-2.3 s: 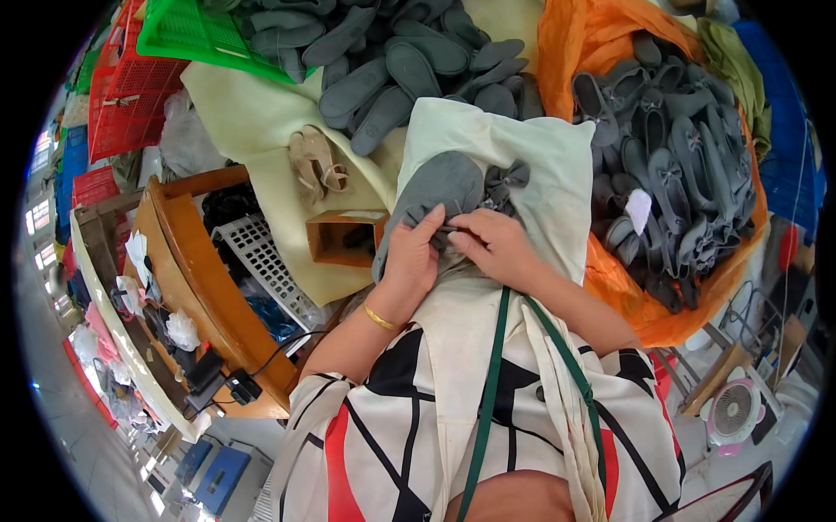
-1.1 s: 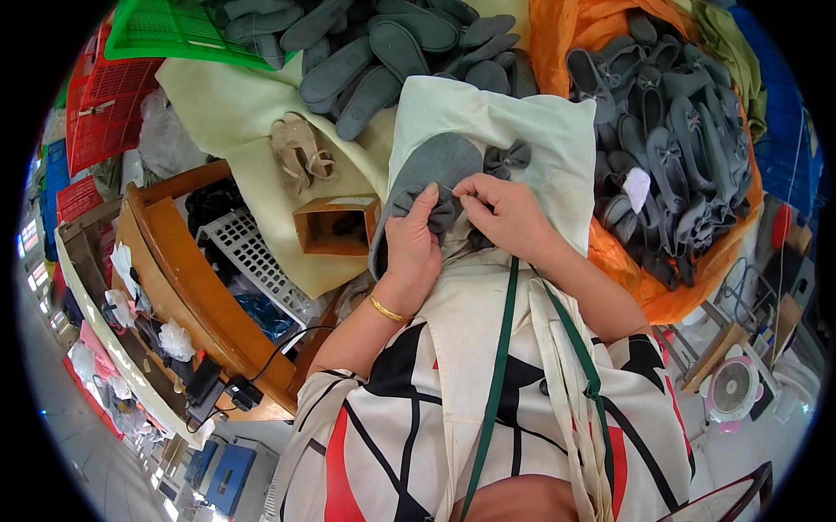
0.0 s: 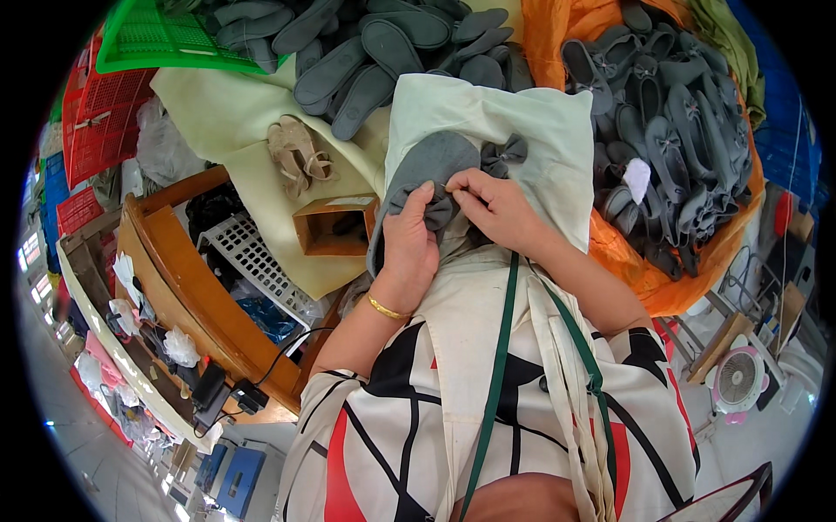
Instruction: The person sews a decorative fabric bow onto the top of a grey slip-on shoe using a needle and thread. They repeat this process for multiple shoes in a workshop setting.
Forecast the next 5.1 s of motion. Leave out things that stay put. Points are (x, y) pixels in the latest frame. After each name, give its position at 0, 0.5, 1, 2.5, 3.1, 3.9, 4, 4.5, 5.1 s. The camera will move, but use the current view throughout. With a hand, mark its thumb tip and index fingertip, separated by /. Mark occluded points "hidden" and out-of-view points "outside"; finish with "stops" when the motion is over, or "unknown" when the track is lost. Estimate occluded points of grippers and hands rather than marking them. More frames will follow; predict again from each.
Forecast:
grey slip-on shoe: (410, 187) (407, 191) (408, 173) (497, 173) stops
grey fabric bow: (428, 206) (417, 205) (457, 194) (476, 210) (468, 213) (473, 219) (473, 219) (475, 221) (489, 227)
sewing needle with thread: (445, 188) (429, 179) (492, 157) (551, 194) (519, 222) (485, 226) (485, 227) (485, 228) (496, 230)
left hand: (427, 184)/(427, 176) (441, 192)/(437, 176) (476, 195)/(462, 206) (487, 229)/(479, 217) (462, 216)/(475, 213) (462, 217)/(475, 217) (461, 217)/(475, 217) (464, 216)/(475, 223) (476, 225)/(479, 218)
right hand: (460, 196)/(455, 189) (448, 183)/(452, 177) (495, 156)/(497, 157) (559, 197)/(551, 196) (532, 227)/(523, 222) (500, 235)/(492, 227) (501, 236)/(491, 226) (500, 236)/(491, 226) (506, 235)/(498, 231)

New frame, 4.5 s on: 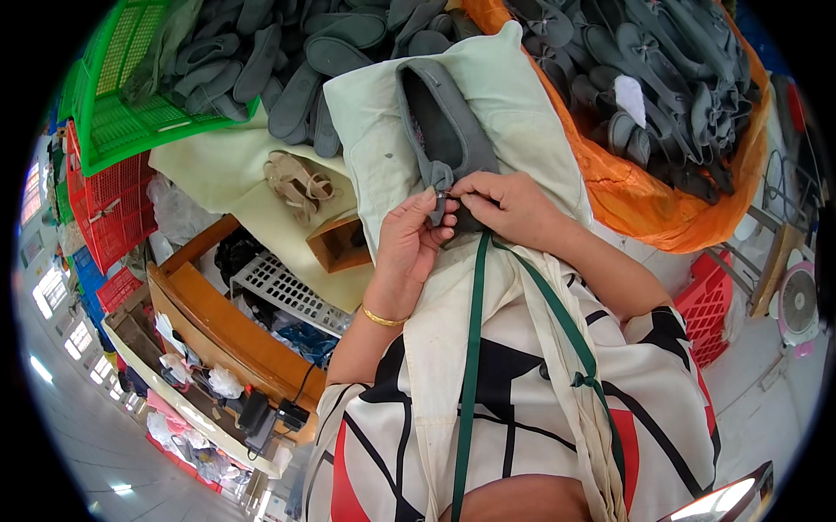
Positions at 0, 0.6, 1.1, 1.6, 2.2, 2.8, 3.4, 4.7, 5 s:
grey fabric bow: (440, 193) (457, 194) (464, 187) (464, 185) (469, 188) (466, 198) (441, 210) (462, 218) (466, 220)
left hand: (426, 191)/(442, 194) (441, 197)/(445, 188) (460, 201)/(458, 190) (460, 199)/(455, 187) (464, 201)/(461, 191) (465, 212)/(461, 203) (457, 216)/(456, 205) (451, 229)/(450, 223) (449, 236)/(459, 226)
right hand: (468, 200)/(457, 193) (477, 197)/(469, 196) (472, 196)/(476, 200) (481, 195)/(477, 197) (472, 196)/(469, 187) (471, 163)/(464, 155) (459, 199)/(467, 198) (476, 205)/(471, 205) (476, 209)/(465, 202)

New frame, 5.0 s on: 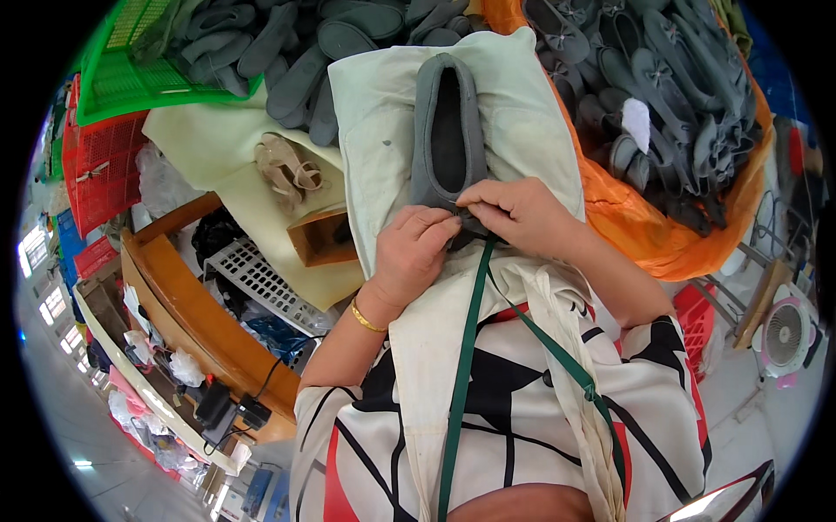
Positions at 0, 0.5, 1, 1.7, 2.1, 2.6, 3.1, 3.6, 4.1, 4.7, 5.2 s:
grey slip-on shoe: (448, 141) (447, 143) (446, 142) (444, 143) (442, 146) (439, 147) (445, 162) stops
grey fabric bow: (464, 219) (468, 219) (468, 219) (465, 219) (464, 224) (461, 226) (457, 228) (445, 224) (445, 223) (441, 223) (435, 220)
sewing needle with thread: (457, 205) (466, 205) (466, 207) (457, 204) (448, 196) (450, 204) (451, 212) (452, 221) (453, 222) (446, 219) (442, 214)
left hand: (443, 235)/(456, 224) (441, 236)/(458, 221) (440, 237)/(458, 221) (447, 233)/(457, 221) (444, 238)/(453, 221) (434, 241)/(447, 226) (441, 233)/(443, 221) (439, 233)/(433, 221) stops
right hand: (477, 207)/(465, 199) (488, 210)/(478, 201) (489, 214)/(477, 205) (473, 206)/(470, 200) (457, 196)/(459, 187) (431, 203)/(435, 199) (485, 116)/(481, 133) (467, 227)/(466, 221) (476, 235)/(467, 227) (468, 238)/(470, 230) (454, 225)/(463, 216)

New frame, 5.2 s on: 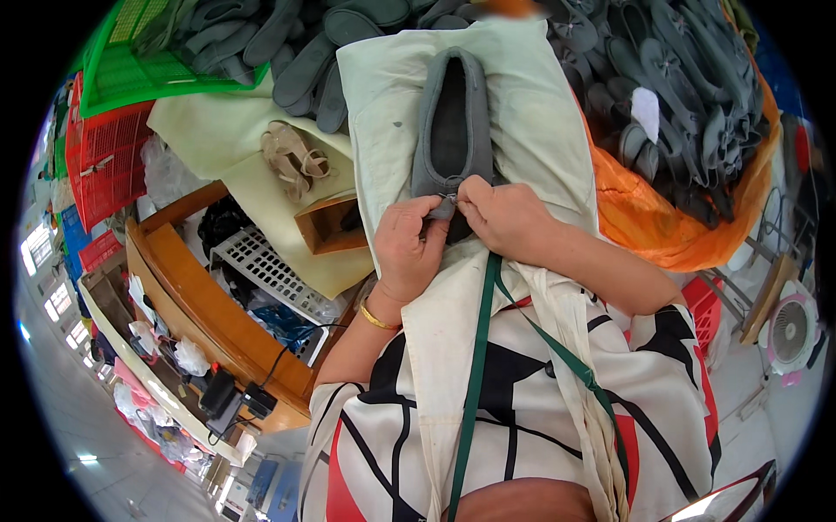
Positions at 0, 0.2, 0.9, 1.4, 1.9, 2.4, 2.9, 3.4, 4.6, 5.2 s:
grey slip-on shoe: (452, 141) (452, 140) (452, 136) (456, 110) (456, 88) (453, 143) (435, 116) (395, 167) (391, 153) (394, 152)
grey fabric bow: (447, 202) (446, 203) (451, 219) (460, 209) (458, 210) (454, 200) (443, 181) (383, 113) (389, 130) (391, 130)
sewing needle with thread: (453, 196) (451, 196) (433, 166) (417, 141) (398, 103) (463, 90) (450, 216) (483, 109) (411, 125) (402, 124)
left hand: (440, 218)/(440, 205) (440, 217)/(440, 200) (440, 225)/(447, 206) (445, 221)/(448, 202) (443, 220)/(445, 205) (437, 224)/(416, 219) (400, 205)/(380, 205) (351, 88)/(349, 74) (383, 147)/(372, 135) (385, 142)/(375, 137)
right hand: (465, 207)/(474, 198) (460, 201)/(470, 194) (439, 189)/(448, 183) (417, 136)/(422, 158) (407, 97)/(406, 117) (477, 84)/(465, 97) (470, 213)/(461, 219) (496, 95)/(486, 101) (407, 139)/(397, 118) (407, 141)/(406, 119)

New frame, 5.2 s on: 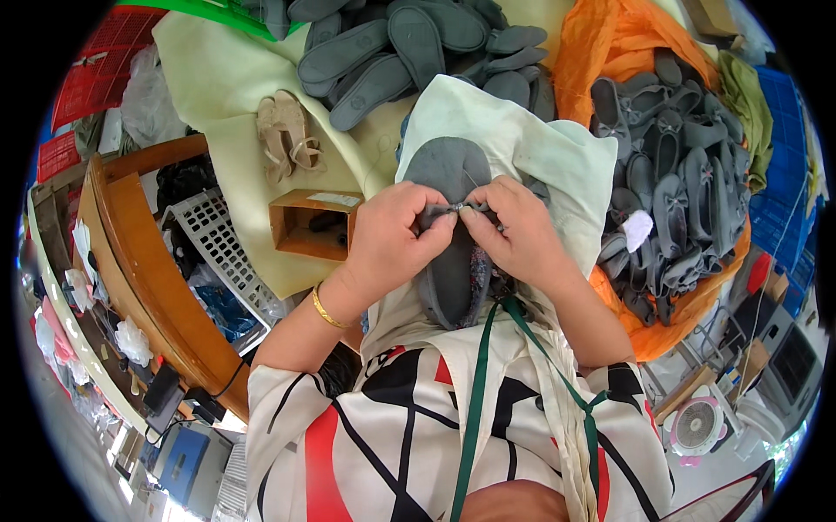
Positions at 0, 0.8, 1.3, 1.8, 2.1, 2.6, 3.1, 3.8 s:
grey slip-on shoe: (451, 232) (450, 238) (450, 241) (457, 253) (448, 242) (447, 248) stops
grey fabric bow: (456, 207) (446, 196) (448, 196) (461, 201) (448, 189) (441, 205) stops
sewing needle with thread: (468, 205) hidden hidden hidden hidden (489, 252) (456, 226) (455, 207)
left hand: (447, 219)/(438, 208) (437, 174)/(429, 189) (441, 176)/(428, 188) (476, 203)/(446, 186) (464, 195)/(429, 184) (444, 195)/(435, 195) (445, 198)/(438, 199) (443, 193)/(441, 200)
right hand: (466, 225)/(474, 202) (504, 274)/(524, 292) (509, 269)/(532, 290) (508, 293)/(522, 298) (480, 319)/(489, 304) (484, 265)/(479, 267) (466, 239)/(462, 239) (466, 223)/(467, 216)

